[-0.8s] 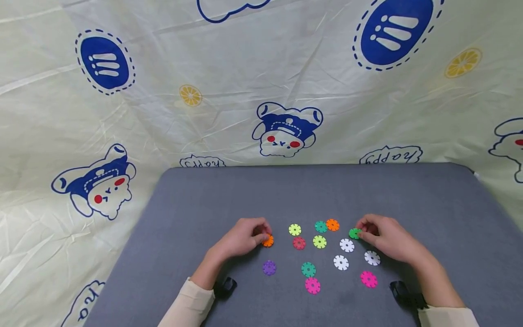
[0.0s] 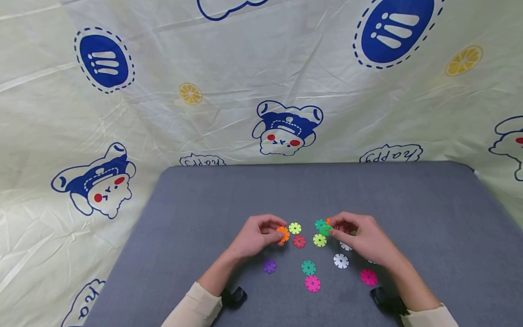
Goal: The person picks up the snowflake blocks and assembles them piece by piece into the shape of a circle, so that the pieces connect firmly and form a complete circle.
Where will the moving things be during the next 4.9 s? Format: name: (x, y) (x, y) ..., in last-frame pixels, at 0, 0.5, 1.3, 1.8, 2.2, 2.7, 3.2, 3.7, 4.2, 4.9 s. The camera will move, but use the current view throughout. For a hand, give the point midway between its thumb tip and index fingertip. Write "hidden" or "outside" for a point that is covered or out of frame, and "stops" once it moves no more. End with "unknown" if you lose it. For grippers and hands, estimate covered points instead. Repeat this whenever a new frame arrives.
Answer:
orange snowflake block: (283, 234) (292, 239) (295, 243) (294, 246) (294, 246) (295, 250) (292, 240) stops
bright green snowflake block: (325, 231) (313, 234) (305, 241) (303, 242) (301, 243) (301, 243) (297, 232) stops
teal snowflake block: (308, 268) (308, 268) (308, 268) (308, 268) (308, 268) (308, 268) (308, 268) (310, 269) (308, 263) (308, 238)
left hand: (294, 230) (300, 234) (305, 239) (304, 240) (304, 241) (305, 243) (300, 235) stops
right hand: (338, 229) (324, 233) (316, 241) (314, 242) (313, 242) (312, 241) (313, 251) (316, 267) (314, 259) (316, 236)

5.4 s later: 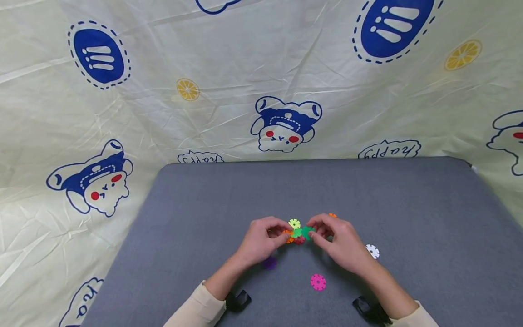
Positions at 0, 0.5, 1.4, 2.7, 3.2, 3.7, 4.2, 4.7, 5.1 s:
orange snowflake block: (288, 236) (290, 240) (266, 216) (259, 214) (264, 220) (266, 214) (270, 217) (273, 221) (274, 239)
bright green snowflake block: (296, 233) (298, 235) (273, 211) (266, 208) (270, 214) (275, 213) (280, 216) (281, 220) (281, 232)
teal snowflake block: (306, 233) (304, 234) (282, 209) (272, 207) (277, 210) (284, 214) (289, 218) (290, 222) (288, 227)
purple snowflake block: (270, 263) (270, 263) (270, 263) (275, 256) (293, 231) (300, 220) (300, 222) (298, 225) (296, 226)
left hand: (299, 232) (301, 233) (277, 210) (269, 208) (273, 212) (278, 213) (282, 216) (284, 221) (287, 219)
right hand: (316, 230) (316, 235) (301, 247) (282, 252) (302, 231) (310, 218) (309, 217) (307, 220) (302, 220)

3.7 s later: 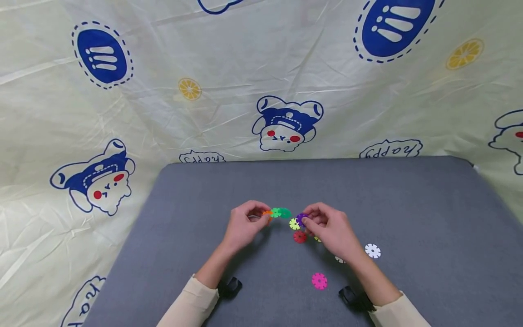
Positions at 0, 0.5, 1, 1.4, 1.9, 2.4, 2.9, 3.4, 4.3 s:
orange snowflake block: (267, 213) (271, 217) (275, 221) (275, 238) (271, 245) (269, 244) hidden hidden hidden
bright green snowflake block: (276, 213) (281, 216) (283, 219) (282, 231) (273, 230) (269, 230) (266, 224) (267, 226) (272, 231)
teal snowflake block: (285, 213) (290, 217) (292, 221) (290, 226) (285, 228) (281, 225) (275, 221) (276, 221) (277, 225)
purple snowflake block: (302, 219) (301, 221) (300, 224) (298, 225) (293, 226) (289, 225) (283, 220) (284, 221) (286, 226)
red snowflake block: (300, 237) (300, 237) (300, 237) (300, 237) (300, 237) (300, 237) (301, 239) (299, 221) (294, 227)
left hand: (279, 212) (284, 215) (286, 220) (289, 218) (293, 228) (289, 227) (285, 217) (291, 218) (293, 224)
right hand: (311, 217) (311, 217) (308, 220) (304, 219) (305, 226) (309, 236) (307, 237) (307, 222) (304, 228)

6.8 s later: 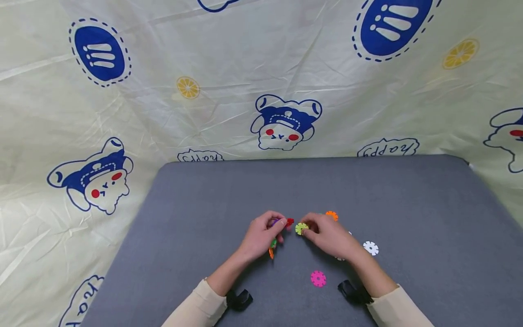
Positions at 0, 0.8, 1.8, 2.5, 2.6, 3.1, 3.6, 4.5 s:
orange snowflake block: (271, 253) (271, 255) (272, 257) (272, 262) stops
yellow-green snowflake block: hidden (324, 240) (324, 240) (324, 240) (324, 240) (324, 240) (326, 236) (305, 230)
right hand: (308, 227) (310, 216) (306, 219) (303, 221) (306, 219) (326, 227) (333, 233) (317, 230)

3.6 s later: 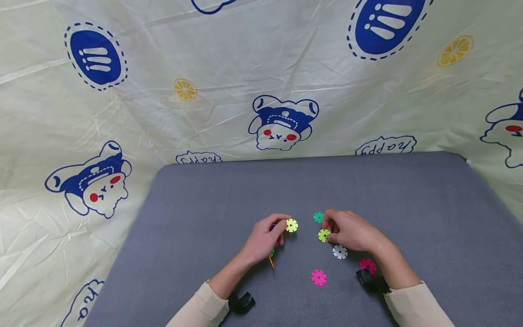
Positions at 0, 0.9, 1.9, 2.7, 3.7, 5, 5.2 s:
orange snowflake block: (271, 263) (273, 263) (275, 266) (282, 273) (278, 273) (274, 272) (274, 272)
bright green snowflake block: (272, 253) (274, 253) (274, 258) (276, 263) (272, 263) stops
yellow-green snowflake block: (324, 235) (304, 229) (300, 230) (301, 227) (298, 229) stops
orange snowflake block: (332, 214) (332, 214) (332, 214) hidden (331, 215) (309, 229) (307, 230)
right hand: (332, 232) (315, 230) (312, 231) (310, 228) (339, 213) (317, 222) (316, 223)

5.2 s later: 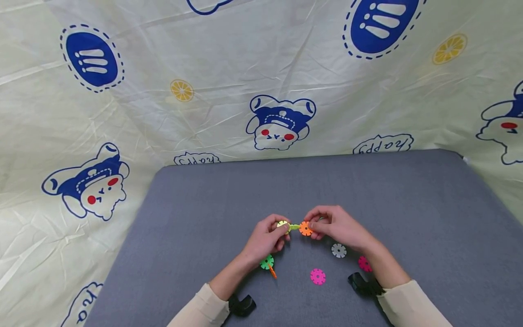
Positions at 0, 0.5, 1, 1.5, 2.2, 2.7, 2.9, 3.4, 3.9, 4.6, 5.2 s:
orange snowflake block: (273, 272) (273, 275) (278, 276) (278, 276) (280, 276) (280, 273) (280, 273) (281, 274) (282, 275) (286, 279) (295, 287)
bright green snowflake block: (267, 262) (267, 265) (270, 267) (269, 267) (271, 268) (271, 264) (270, 264) (271, 265) (273, 268) (276, 270) (283, 281)
yellow-green snowflake block: (283, 225) (284, 226) (281, 227) (278, 227) (276, 227) (272, 224) (272, 224) (272, 225) hidden hidden hidden
yellow-green snowflake block: (294, 227) (295, 229) hidden hidden (287, 226) (284, 221) (285, 221) (285, 222) hidden hidden hidden
orange snowflake block: (306, 229) (304, 230) (301, 230) (299, 226) (296, 225) (293, 220) (294, 220) (295, 221) (295, 223) stops
teal snowflake block: hidden hidden hidden (317, 218) (322, 222) (317, 220) (314, 219) (308, 224) (306, 224) (304, 224) (300, 225)
right hand: (314, 222) (313, 223) (310, 222) (324, 213) (329, 221) (323, 221) (320, 220) (315, 227) (313, 227) (313, 227) (308, 226)

